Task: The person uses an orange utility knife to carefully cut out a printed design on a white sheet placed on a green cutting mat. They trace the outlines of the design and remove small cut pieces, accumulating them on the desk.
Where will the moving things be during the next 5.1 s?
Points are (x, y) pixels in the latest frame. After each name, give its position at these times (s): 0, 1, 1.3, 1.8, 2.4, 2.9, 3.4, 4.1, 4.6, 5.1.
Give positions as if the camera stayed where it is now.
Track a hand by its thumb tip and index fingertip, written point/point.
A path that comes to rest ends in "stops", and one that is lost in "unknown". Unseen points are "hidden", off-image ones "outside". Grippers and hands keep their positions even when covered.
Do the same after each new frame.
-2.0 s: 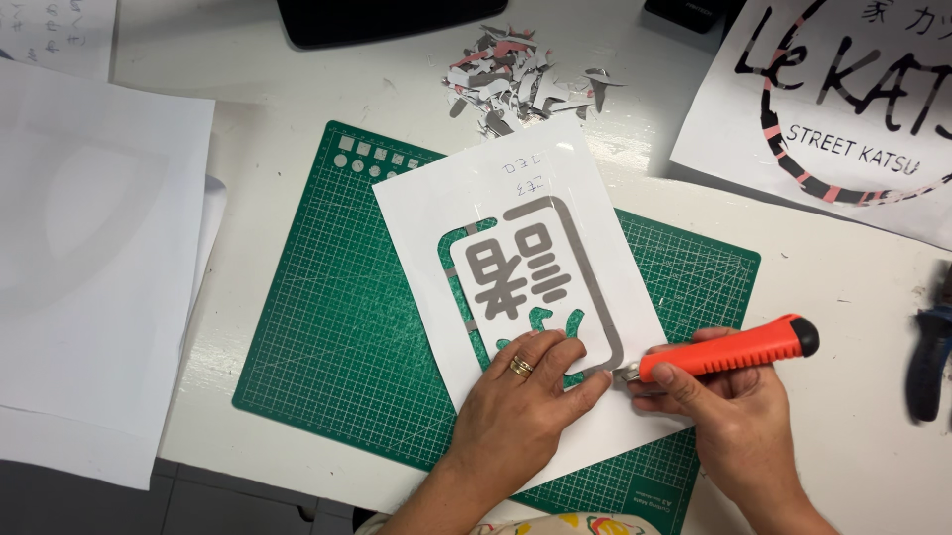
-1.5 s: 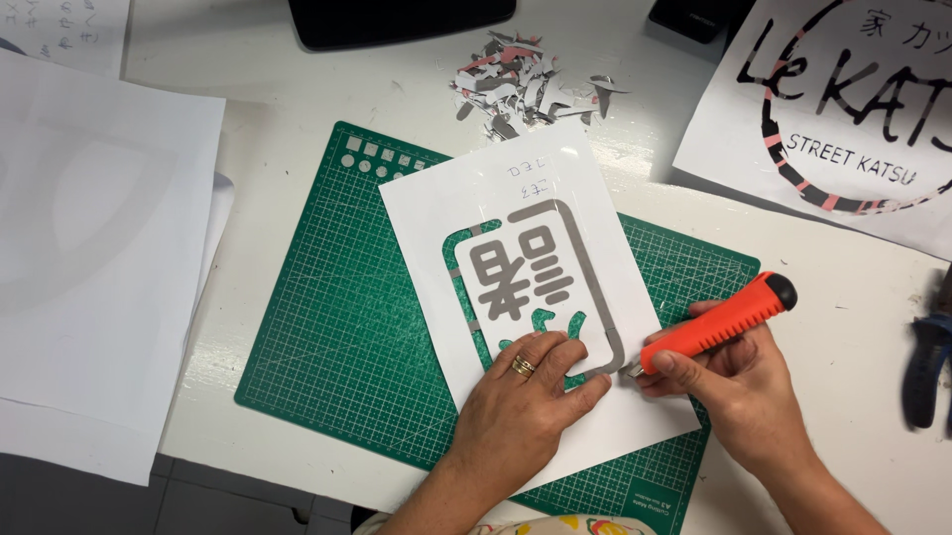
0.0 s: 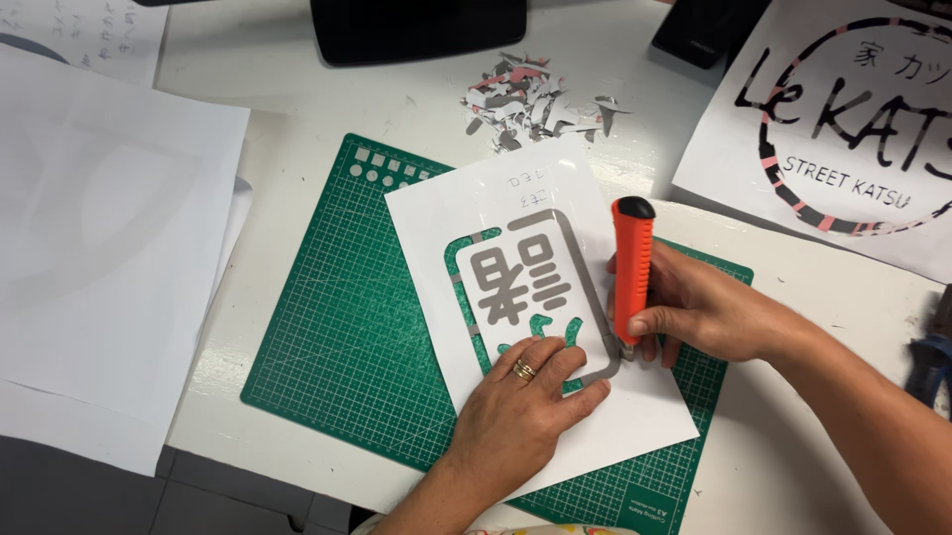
orange utility knife: (632, 275) (702, 233) (696, 229) (699, 226) (684, 220) (712, 227) (689, 258) (731, 257) (732, 251) (707, 262)
white sheet with printed gray character design: (535, 309) (554, 326) (545, 324) (533, 322) (522, 323) (534, 309) (536, 305) (496, 307) stops
green cutting mat: (500, 336) (500, 336) (500, 336) (500, 336) (500, 336) (500, 336) (500, 336) (449, 324) (432, 325) (435, 317)
curved gray paper piece: (610, 372) (653, 389) (661, 368) (656, 363) (616, 196) (575, 27) stops
left hand: (571, 401)/(600, 394) (627, 401)/(634, 368) (638, 385)/(650, 359) (636, 364)/(626, 361) (490, 101)/(487, 97) (476, 297)/(445, 239) (477, 333)/(446, 276) (324, 304)/(296, 279) (425, 288)/(383, 239) (408, 285)/(376, 237)
right hand: (619, 322)/(607, 260) (692, 267)/(667, 211) (687, 268)/(664, 212) (694, 257)/(670, 205) (679, 247)/(654, 202) (667, 257)/(682, 231) (651, 274)/(655, 271) (684, 241)/(677, 247) (692, 235)/(682, 238) (659, 252)/(650, 259)

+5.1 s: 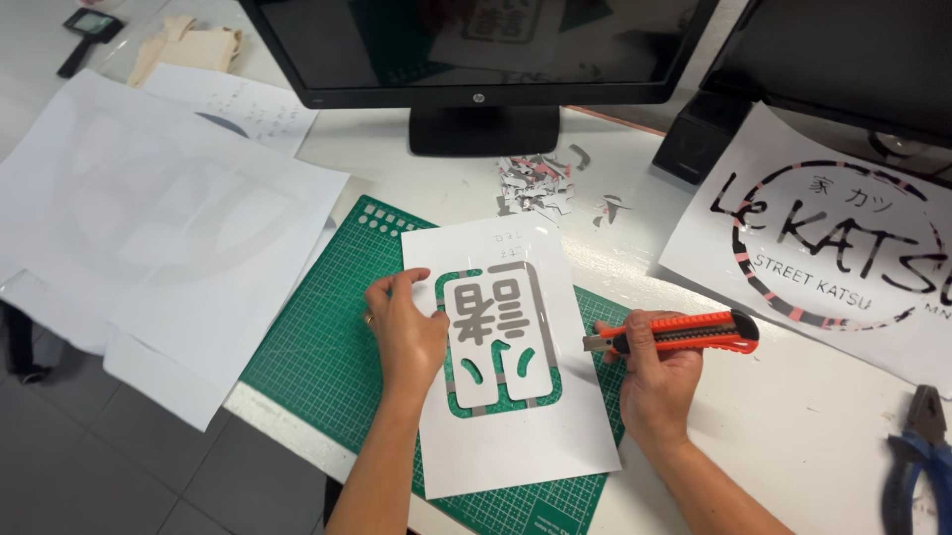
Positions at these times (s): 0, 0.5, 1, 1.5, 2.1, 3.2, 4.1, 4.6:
orange utility knife: (677, 333) (666, 328) (707, 321) (608, 431) (601, 452) (623, 408) (630, 410) (623, 386)
white sheet with printed gray character design: (503, 348) (504, 352) (492, 366) (514, 363) stops
left hand: (440, 319)/(425, 277) (430, 318)/(429, 274) (454, 296)/(479, 262) (515, 408)/(522, 324) (514, 413)/(524, 326) (510, 411)/(536, 372) stops
right hand: (636, 318)/(631, 326) (622, 315)/(618, 326) (659, 314)/(668, 318) (570, 430)/(561, 412) (560, 443)/(553, 425) (586, 409)/(580, 385) (595, 410)/(592, 393) (588, 406)/(601, 372)

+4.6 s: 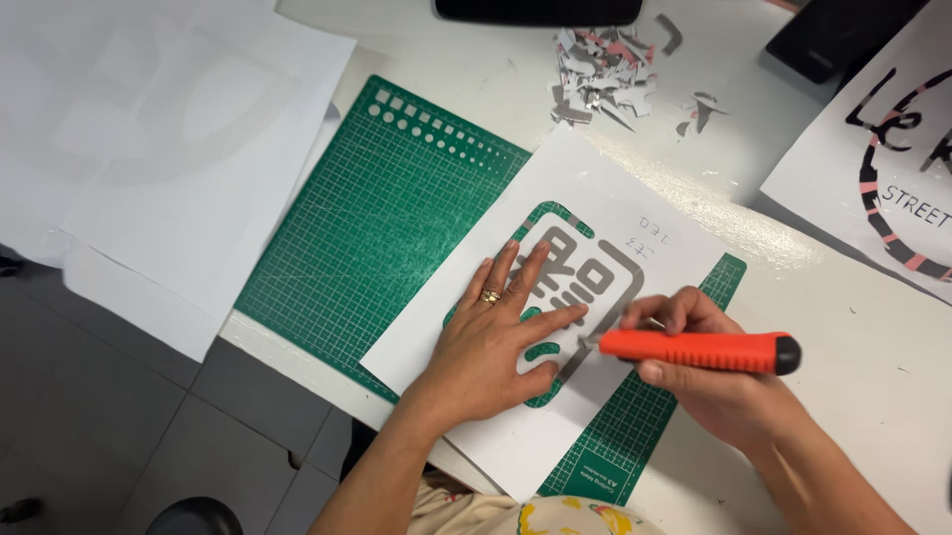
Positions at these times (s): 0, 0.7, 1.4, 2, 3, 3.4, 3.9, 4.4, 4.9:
orange utility knife: (695, 351) (679, 353) (655, 315) (677, 301) (692, 290) (681, 296) (655, 314) (653, 308) (667, 296)
right hand: (646, 371)/(665, 330) (635, 384)/(660, 339) (621, 360)/(646, 300) (639, 338)/(662, 283) (653, 326)/(683, 272) (653, 333)/(670, 275) (618, 355)/(646, 295) (615, 348)/(643, 294) (632, 331)/(656, 282)

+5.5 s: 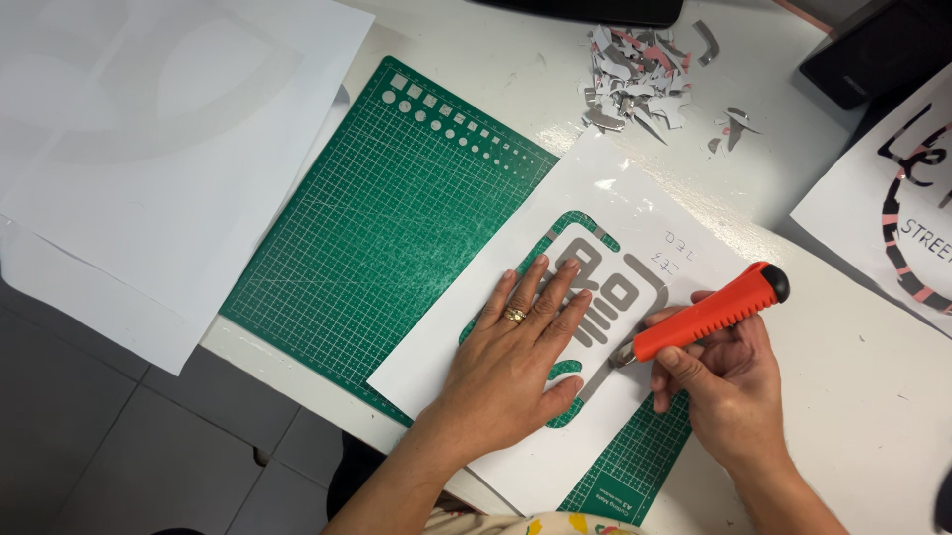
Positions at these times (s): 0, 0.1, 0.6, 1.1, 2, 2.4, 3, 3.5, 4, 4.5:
orange utility knife: (704, 315) (707, 314) (706, 304) (684, 284) (735, 260) (737, 258) (733, 256) (731, 259) (746, 252) (789, 313)
white sheet with printed gray character design: (564, 320) (564, 319) (562, 322) (554, 319) (560, 309) (569, 317) (560, 321) (550, 320) (550, 320) (537, 329)
short straight gray paper strip: (599, 376) (599, 376) (599, 376) (599, 376) (631, 338) hidden hidden hidden hidden hidden
left hand: (577, 382)/(580, 295) (578, 383)/(580, 295) (579, 382)/(587, 299) (591, 396)/(595, 327) (591, 378)/(611, 374) (612, 377)/(624, 375) (609, 373)/(634, 341) (611, 344)/(618, 336) (619, 34)/(599, 31) (628, 226)/(646, 155)
right hand: (666, 345)/(694, 298) (668, 343)/(697, 298) (672, 335)/(696, 289) (655, 331)/(663, 263) (702, 290)/(728, 233) (703, 288)/(728, 235) (699, 285)/(725, 232) (706, 289)/(724, 232) (720, 284)/(737, 225) (740, 276)/(771, 281)

